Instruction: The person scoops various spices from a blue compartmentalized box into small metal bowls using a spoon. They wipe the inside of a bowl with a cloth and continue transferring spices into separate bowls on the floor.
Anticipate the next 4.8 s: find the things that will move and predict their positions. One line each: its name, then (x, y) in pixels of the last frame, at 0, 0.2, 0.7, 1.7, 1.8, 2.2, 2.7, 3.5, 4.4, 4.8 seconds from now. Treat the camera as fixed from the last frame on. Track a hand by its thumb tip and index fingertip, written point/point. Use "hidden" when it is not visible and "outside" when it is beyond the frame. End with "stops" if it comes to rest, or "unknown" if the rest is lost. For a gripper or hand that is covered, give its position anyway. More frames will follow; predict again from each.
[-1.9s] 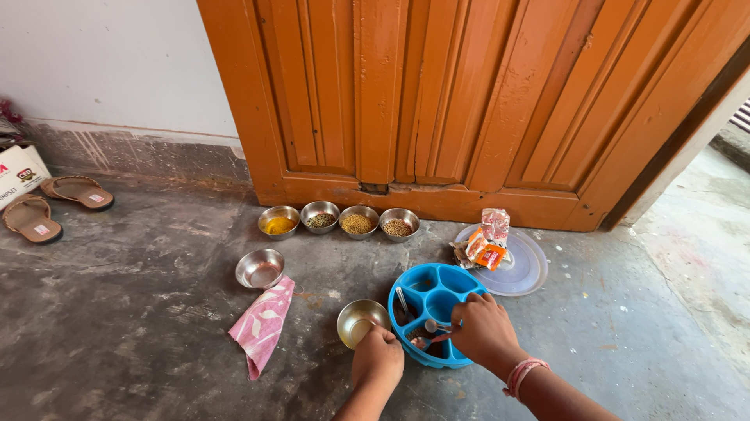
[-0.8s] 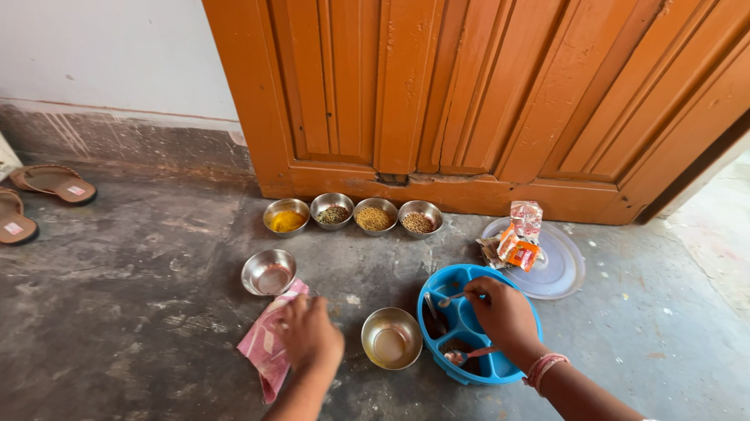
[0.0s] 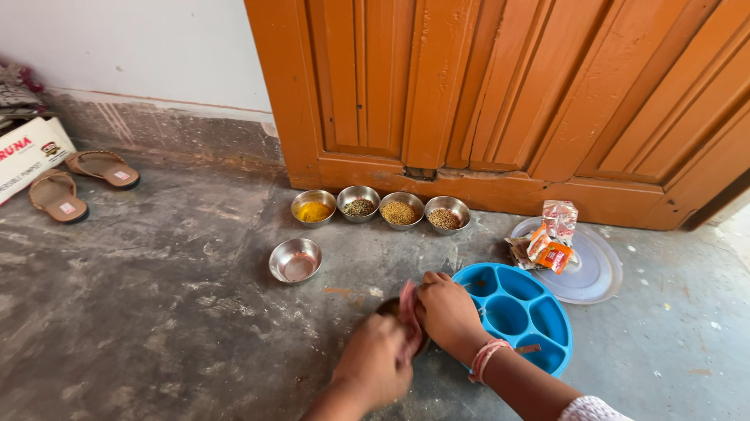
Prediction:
steel bowl: (396, 320) (386, 310) (415, 286) (416, 278) (415, 283) (430, 282) (422, 274) (425, 261) (397, 312) (390, 333)
pink patterned cloth: (409, 316) (405, 312) (451, 281) (449, 277) (442, 281) (417, 297) (432, 268) (364, 299) (303, 317) (313, 318)
left hand: (396, 355)/(403, 324) (406, 361)/(413, 323) (438, 328)/(453, 297) (445, 318)/(446, 320) (442, 306)/(442, 308) (417, 302)/(420, 299) (443, 306)/(455, 294) (366, 291)/(378, 291) (356, 306)/(358, 295) (362, 335)/(367, 312)
right hand: (420, 307)/(424, 304) (416, 299)/(419, 298) (460, 253)/(424, 256) (454, 250)/(412, 259) (449, 248)/(409, 262) (446, 239)/(410, 255) (448, 234)/(421, 257) (413, 263)/(423, 234) (412, 288)/(409, 292) (404, 313)/(405, 294)

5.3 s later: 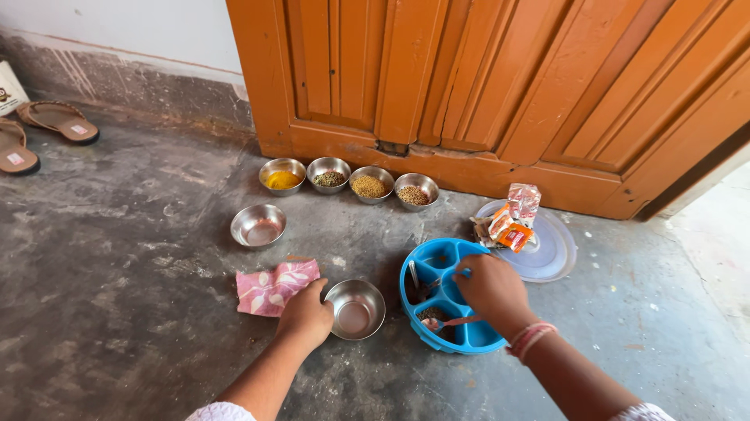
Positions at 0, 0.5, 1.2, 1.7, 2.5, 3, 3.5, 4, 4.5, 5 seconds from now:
metal spoon: (450, 322) (450, 322) (376, 260) (378, 265) (374, 267) (362, 281) (357, 278) (348, 272) (255, 269) (324, 262)
blue compartment spice box: (457, 295) (456, 291) (433, 270) stops
left hand: (327, 300)/(323, 278) (311, 315)/(320, 294) (329, 335)/(332, 298) (337, 338)/(328, 301) (335, 332)/(325, 290) (345, 337)/(323, 284) (346, 341)/(320, 283) (352, 338)/(326, 283) (349, 339)/(318, 281) (324, 337)/(317, 281)
right hand: (455, 276)/(457, 270) (455, 306)/(466, 305) (415, 284)/(426, 277) (445, 298)/(436, 293) (431, 288)/(428, 291) (415, 301)/(425, 307) (420, 298)/(426, 309) (424, 299)/(429, 309) (371, 309)/(379, 310) (433, 300)/(426, 287)

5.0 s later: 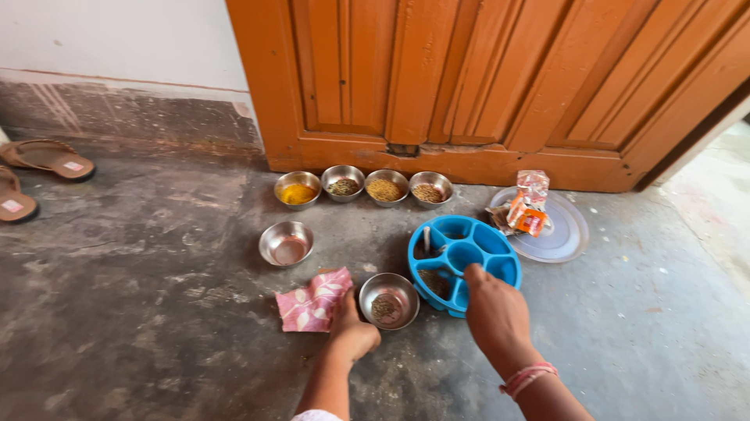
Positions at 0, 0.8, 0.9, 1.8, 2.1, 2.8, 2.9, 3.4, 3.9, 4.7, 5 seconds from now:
steel bowl: (388, 302) (386, 298) (386, 298) (383, 293) (379, 288) stops
metal spoon: (449, 276) (444, 285) (448, 286) (450, 276) (429, 273) (442, 263) (449, 272) (448, 282) (445, 283) (441, 273) (405, 280)
left hand: (372, 339)/(354, 286) (361, 298)/(359, 287) (361, 298)/(358, 285) (355, 297)/(354, 285) (354, 293)/(352, 283) (357, 293)/(356, 281) stops
right hand: (480, 291)/(471, 279) (466, 288)/(459, 289) (465, 287)/(459, 289) (473, 280)/(467, 285) (454, 280)/(447, 282) (461, 277)/(460, 275) (469, 282)/(467, 280) (463, 288)/(460, 283) (465, 286)/(457, 285) (465, 280)/(459, 282) (429, 280)/(421, 274)

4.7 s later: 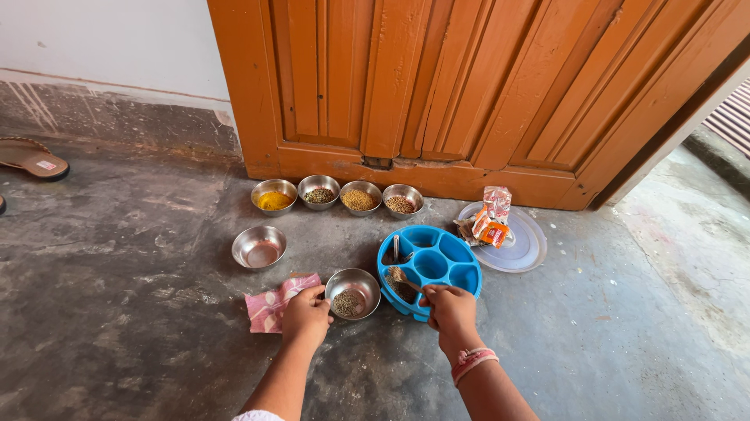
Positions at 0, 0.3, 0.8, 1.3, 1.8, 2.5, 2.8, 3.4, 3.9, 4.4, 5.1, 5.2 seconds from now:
metal spoon: (407, 282) (370, 286) (410, 284) (410, 294) (410, 294) (408, 287) (415, 287) (388, 283) (359, 298) (412, 276) (412, 289) (411, 292)
right hand: (429, 288)/(424, 290) (393, 287)/(386, 281) (432, 285)/(429, 283) (426, 299)/(421, 299) (421, 295)/(421, 300) (429, 292)/(428, 295) (435, 292)/(433, 296) (408, 287)/(408, 290) (379, 312)/(375, 305) (439, 283)/(430, 271) (427, 286)/(423, 290) (426, 291)/(421, 291)

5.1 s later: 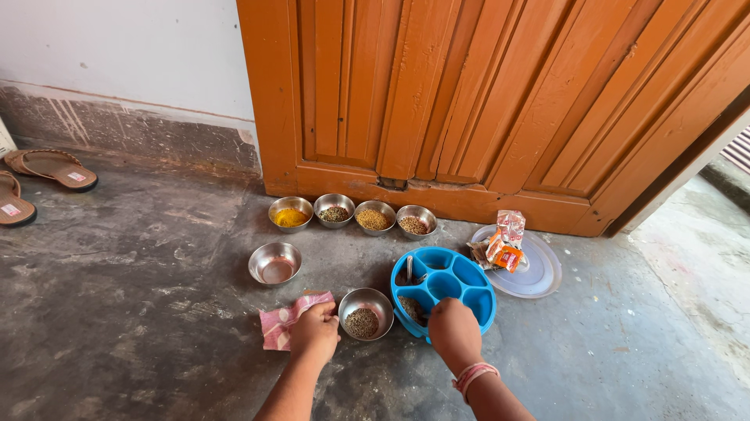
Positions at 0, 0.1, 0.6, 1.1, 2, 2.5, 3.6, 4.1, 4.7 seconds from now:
metal spoon: (424, 313) (422, 316) (419, 315) (426, 310) (372, 324) (377, 322) (425, 307) (422, 312) (417, 309)
right hand: (439, 311)/(435, 315) (438, 316)/(433, 316) (444, 322)/(436, 316) (452, 322)/(443, 317) (389, 336)/(379, 327) (396, 338)/(385, 326) (445, 325)/(437, 315) (434, 322)/(430, 316) (439, 322)/(431, 311)

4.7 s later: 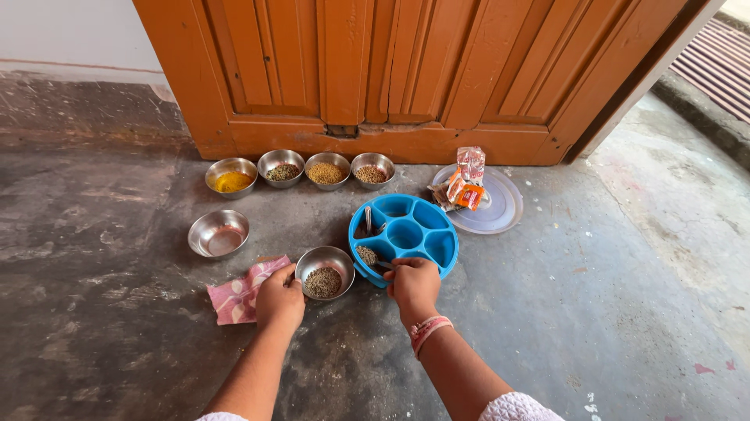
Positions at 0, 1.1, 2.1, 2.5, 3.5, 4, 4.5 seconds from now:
metal spoon: (379, 262) (357, 265) (387, 254) (382, 258) (384, 261) (378, 256) (332, 277)
right hand: (402, 272)/(393, 262) (385, 273)/(376, 266) (408, 262)/(402, 253) (398, 268)/(391, 255) (413, 272)/(404, 262) (407, 265)/(398, 259) (357, 296)/(341, 278)

